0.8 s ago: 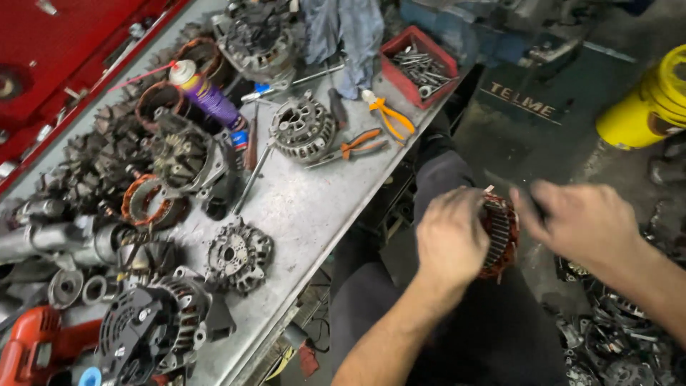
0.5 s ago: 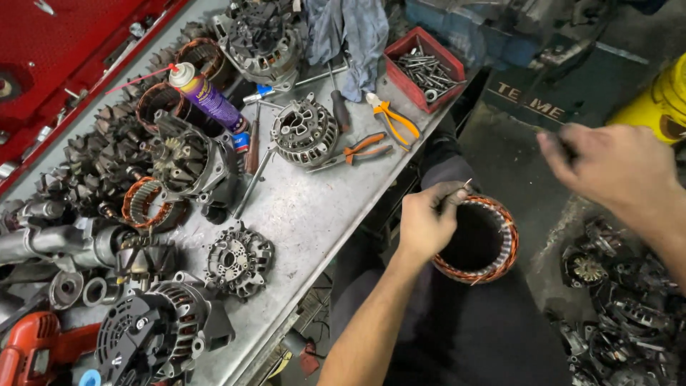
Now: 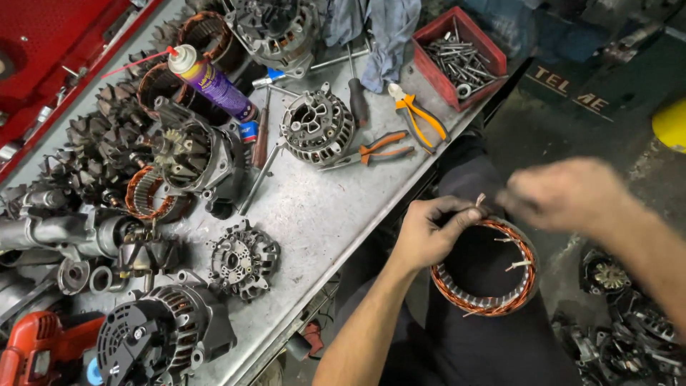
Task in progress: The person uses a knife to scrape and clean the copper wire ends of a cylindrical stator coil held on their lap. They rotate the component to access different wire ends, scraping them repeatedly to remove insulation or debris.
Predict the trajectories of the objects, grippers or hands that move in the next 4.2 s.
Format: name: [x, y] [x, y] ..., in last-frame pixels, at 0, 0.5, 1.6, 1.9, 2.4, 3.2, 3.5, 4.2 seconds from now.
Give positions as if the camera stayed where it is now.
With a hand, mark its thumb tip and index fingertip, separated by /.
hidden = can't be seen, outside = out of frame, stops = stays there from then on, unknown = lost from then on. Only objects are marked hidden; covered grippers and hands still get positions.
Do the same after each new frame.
copper-wound stator ring: [483, 266] [479, 264] [473, 264] [475, 269] [474, 269] [470, 264] stops
small dark-handled knife: [517, 197] [520, 185] [509, 195] [511, 178] [515, 203] [499, 186] [508, 188] [530, 208]
left hand: [477, 216]/[480, 209] [471, 217]/[475, 210] [464, 218]/[466, 209] [464, 219]/[467, 211] [464, 218]/[466, 210] [461, 215]/[461, 207] [460, 219]/[462, 211] [455, 216]/[463, 200]
right hand: [504, 200]/[535, 194] [502, 206]/[529, 197] [492, 207]/[522, 198] [497, 200]/[528, 193] [501, 196]/[529, 192] [492, 206]/[516, 198] [488, 200]/[522, 195] [522, 219]/[532, 210]

